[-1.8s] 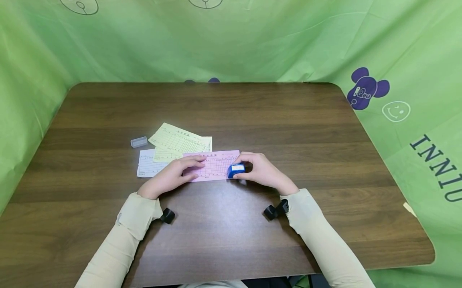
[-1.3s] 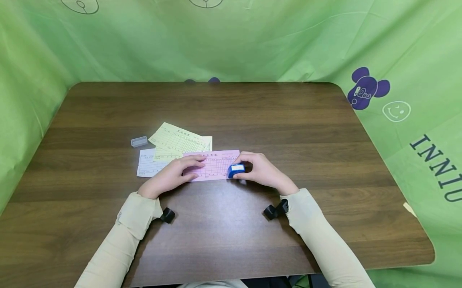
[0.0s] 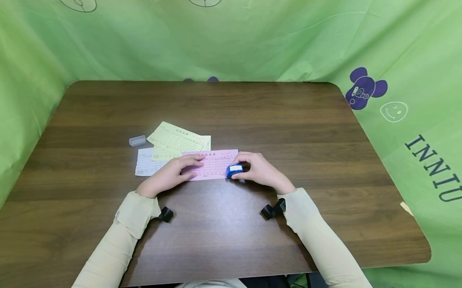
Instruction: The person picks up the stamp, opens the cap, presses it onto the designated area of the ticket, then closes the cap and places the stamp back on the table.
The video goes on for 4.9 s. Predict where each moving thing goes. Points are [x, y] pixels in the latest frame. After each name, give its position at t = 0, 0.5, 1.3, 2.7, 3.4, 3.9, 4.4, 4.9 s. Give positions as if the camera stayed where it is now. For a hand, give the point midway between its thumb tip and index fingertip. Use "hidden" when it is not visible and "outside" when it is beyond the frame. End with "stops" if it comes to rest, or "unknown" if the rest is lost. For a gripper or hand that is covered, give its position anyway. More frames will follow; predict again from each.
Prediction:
blue stamp: [235, 171] [235, 171] [234, 171] [237, 165] stops
right hand: [244, 174] [245, 174] [245, 174] [246, 168] [248, 164] [249, 164] unknown

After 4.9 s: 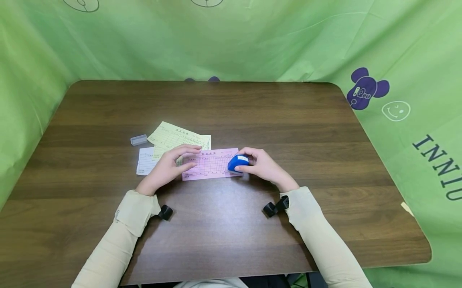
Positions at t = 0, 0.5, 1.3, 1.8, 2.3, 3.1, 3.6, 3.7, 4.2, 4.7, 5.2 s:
left hand: [211, 159] [201, 149] [179, 132] [174, 130] [169, 130] [167, 134] [166, 135] [167, 135] [169, 132] [166, 129] [159, 126]

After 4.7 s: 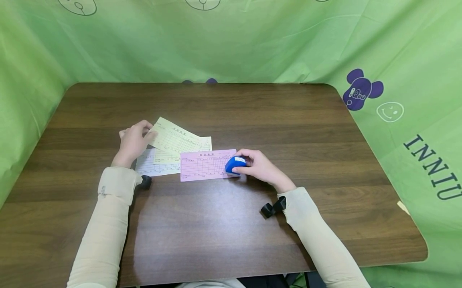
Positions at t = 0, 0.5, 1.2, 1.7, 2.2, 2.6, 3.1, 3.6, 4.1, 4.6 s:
blue stamp: [235, 164] [235, 164] [236, 164] [236, 164] [236, 163] [237, 162] [238, 160] [240, 162] [244, 167] [249, 172]
yellow paper ticket: [176, 137] [171, 133] [167, 129] [172, 129] [184, 131] [196, 137] [208, 149] [212, 159] [217, 168] [222, 180]
left hand: [167, 131] [160, 128] [154, 126] [158, 125] [172, 128] [183, 135] [194, 147] [198, 157] [204, 169] [209, 183]
right hand: [244, 166] [244, 166] [245, 165] [245, 165] [245, 164] [246, 162] [247, 161] [250, 162] [254, 166] [259, 171]

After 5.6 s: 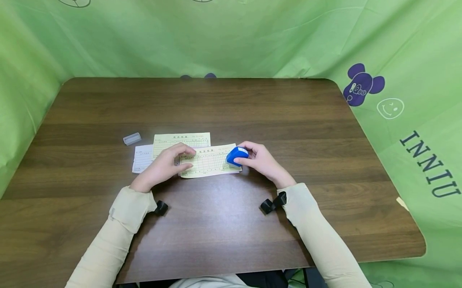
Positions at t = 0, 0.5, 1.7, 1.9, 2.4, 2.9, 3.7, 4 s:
yellow paper ticket: [209, 161] [206, 154] stops

